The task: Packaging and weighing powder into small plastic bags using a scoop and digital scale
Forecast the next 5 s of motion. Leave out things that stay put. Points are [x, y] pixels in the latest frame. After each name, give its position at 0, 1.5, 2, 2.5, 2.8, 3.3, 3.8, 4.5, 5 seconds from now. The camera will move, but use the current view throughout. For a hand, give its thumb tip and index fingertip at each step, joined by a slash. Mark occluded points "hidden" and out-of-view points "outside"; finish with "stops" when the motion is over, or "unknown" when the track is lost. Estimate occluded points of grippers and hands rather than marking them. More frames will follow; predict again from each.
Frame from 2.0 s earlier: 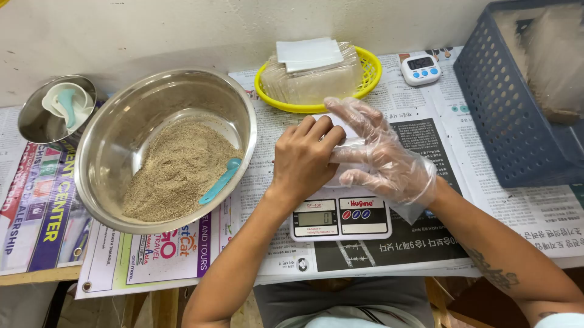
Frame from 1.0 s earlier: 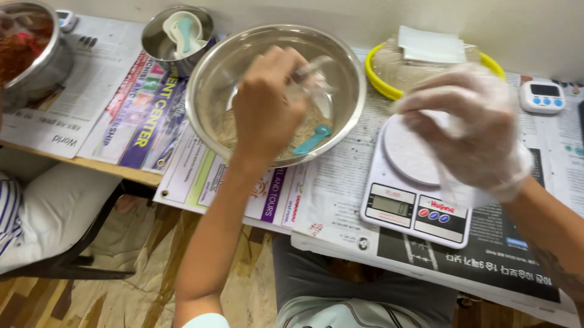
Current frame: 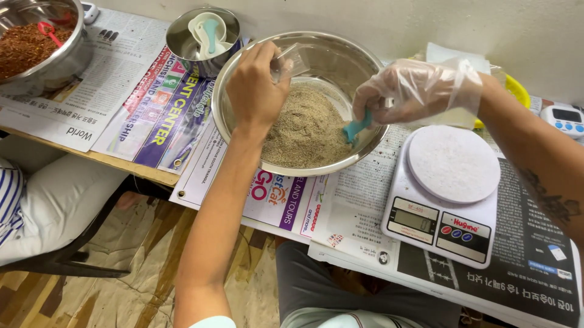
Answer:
teal plastic measuring scoop: [358, 126] [340, 78] [352, 85] [346, 86] [354, 111] [358, 124] [370, 88] [357, 119] [370, 100]
small clear plastic bag: [292, 61] [286, 65] [298, 72] [303, 75] [303, 76] [310, 84] [313, 85] [314, 87] [314, 89]
left hand: [288, 61]/[282, 68] [289, 67]/[280, 72] [295, 75]/[287, 77] [298, 79]/[292, 79] [298, 79]/[293, 80] [297, 80]/[296, 81] [299, 86]/[300, 82] stops
right hand: [376, 117]/[359, 121] [350, 55]/[341, 59] [362, 54]/[348, 66] [351, 60]/[345, 73] [346, 92]/[351, 102] [375, 98]/[364, 108] [403, 66]/[387, 70] [375, 93]/[366, 103] [399, 76]/[387, 83]

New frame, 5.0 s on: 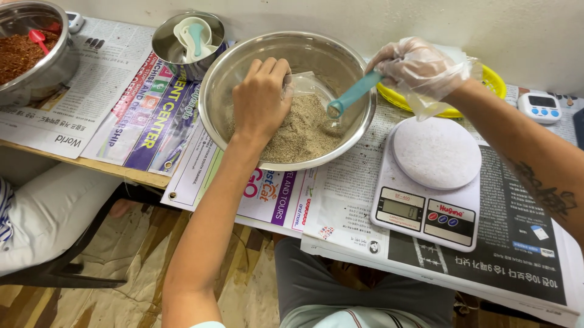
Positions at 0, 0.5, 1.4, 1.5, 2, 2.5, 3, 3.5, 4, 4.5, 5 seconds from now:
teal plastic measuring scoop: [355, 93] [340, 55] [347, 88] [342, 101] [357, 68] [363, 45] [322, 40] [352, 76] [323, 139] stops
small clear plastic bag: [300, 85] [296, 73] [292, 69] [298, 74] [300, 78] [298, 80] [285, 70] [248, 63] [319, 89] [450, 97] [462, 124]
left hand: [286, 82]/[286, 82] [285, 83]/[282, 77] [293, 73]/[286, 79] [298, 77]/[291, 79] [284, 83]/[286, 82] [280, 84]/[284, 81] [306, 84]/[297, 84] [253, 54]/[275, 58] [312, 58]/[345, 57] [442, 100]/[432, 58] [460, 128]/[460, 123]
right hand: [380, 69]/[370, 76] [372, 39]/[361, 40] [364, 68]/[354, 71] [354, 75]/[350, 85] [384, 44]/[374, 49] [396, 18]/[386, 24] [373, 9]/[358, 27] [374, 53]/[371, 61] [339, 100]/[336, 102] [459, 114]/[458, 113] [473, 131]/[474, 124]

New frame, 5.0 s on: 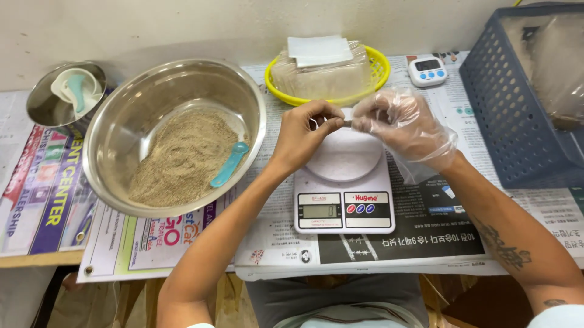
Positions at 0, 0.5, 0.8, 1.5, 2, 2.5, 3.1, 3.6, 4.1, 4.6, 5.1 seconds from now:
small clear plastic bag: [343, 118] [342, 123] [343, 122] [346, 125] [340, 129] [347, 124] [344, 127] [348, 131] [344, 125] [342, 121] [390, 115]
left hand: [344, 122]/[343, 117] [353, 138]/[342, 110] [347, 134]/[337, 106] [346, 137]/[337, 113] [345, 150]/[343, 125] [345, 143]/[347, 131] [342, 139]/[345, 116] [336, 145]/[338, 119] [341, 143]/[340, 114] [338, 142]/[338, 114] [347, 135]/[346, 117]
right hand: [352, 123]/[351, 116] [351, 131]/[350, 124] [352, 132]/[354, 128] [352, 132]/[355, 129] [340, 134]/[345, 130] [349, 135]/[352, 135] [352, 131]/[353, 134] [350, 139]/[352, 128] [350, 135]/[350, 125] [362, 130]/[362, 122] [406, 121]/[407, 116]

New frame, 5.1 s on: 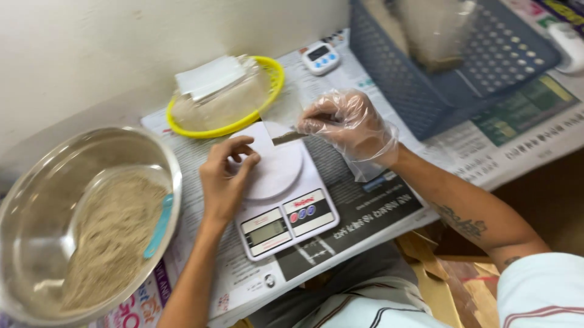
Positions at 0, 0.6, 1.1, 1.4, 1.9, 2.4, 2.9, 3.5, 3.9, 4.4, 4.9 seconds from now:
small clear plastic bag: [284, 126] [450, 35] [454, 46] [449, 53] [452, 45] [446, 31] [423, 20] [423, 10] [417, 8] [425, 20] [434, 18]
left hand: [259, 154]/[252, 139] [445, 35]/outside [444, 28]/[450, 31] [448, 36]/[464, 26] [468, 18]/outside [442, 7]/outside [409, 13]/[413, 18] [402, 15]/[398, 25] [398, 16]/[391, 28] [397, 11]/[401, 6] [383, 19]/[390, 10]
right hand: [300, 126]/[299, 121] [487, 40]/[480, 44] [487, 60]/[491, 62] [469, 81]/[454, 73] [470, 79]/[430, 57] [453, 79]/[421, 46] [435, 47]/[430, 26] [426, 67]/[401, 49] [420, 57]/[398, 46] [433, 51]/[403, 38] [455, 54]/[452, 58]

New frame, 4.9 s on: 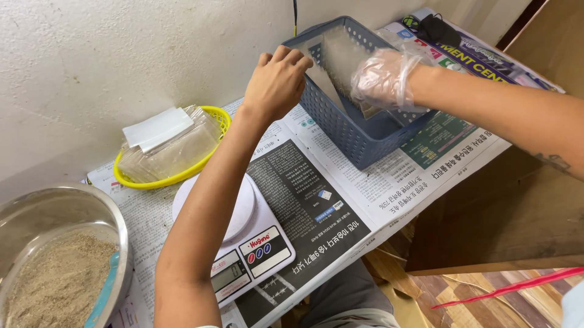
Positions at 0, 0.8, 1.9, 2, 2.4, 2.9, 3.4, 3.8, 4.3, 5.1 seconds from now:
small clear plastic bag: hidden hidden hidden hidden [196, 168] [190, 207] [190, 201] [187, 200] [189, 200] [190, 209]
left hand: [302, 74]/[308, 66] [281, 73]/[293, 53] [176, 142]/[174, 142] [173, 136]/[173, 137] [189, 163]/[184, 162] [187, 191]/[184, 196] [197, 198]/[185, 202] [196, 196]/[187, 202] [196, 198]/[184, 197] [192, 208]/[187, 193]
right hand: [368, 98]/[367, 101] [356, 93]/[353, 96] [224, 153]/[221, 155] [227, 152]/[224, 154] [206, 163]/[203, 152] [191, 190]/[187, 182] [189, 195]/[185, 184] [188, 196]/[183, 193] [189, 201]/[195, 191] [179, 224]/[179, 213]

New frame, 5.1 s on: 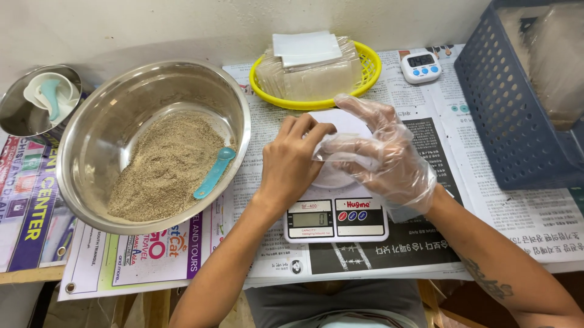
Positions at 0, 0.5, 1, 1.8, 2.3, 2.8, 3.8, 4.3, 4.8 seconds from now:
teal plastic measuring scoop: [214, 173] [214, 173] [214, 173] [210, 180] [221, 158] [226, 159] [230, 123] [215, 101] [208, 118]
small clear plastic bag: [334, 148] [337, 153] [321, 130] [72, 112] [93, 124] [93, 123] [100, 123] [104, 123] [103, 130]
left hand: [325, 147]/[332, 130] [321, 145]/[323, 141] [318, 124]/[304, 125] [66, 108]/[60, 118] [92, 117]/[86, 122] [92, 117]/[84, 125] [103, 119]/[95, 125] [106, 120]/[99, 124] [105, 124]/[105, 129]
right hand: [331, 159]/[329, 147] [339, 162]/[314, 152] [342, 153]/[334, 135] [193, 186]/[183, 187] [203, 186]/[194, 195] [217, 162]/[204, 169] [188, 146]/[214, 131] [202, 106]/[217, 96] [186, 109]/[182, 117]

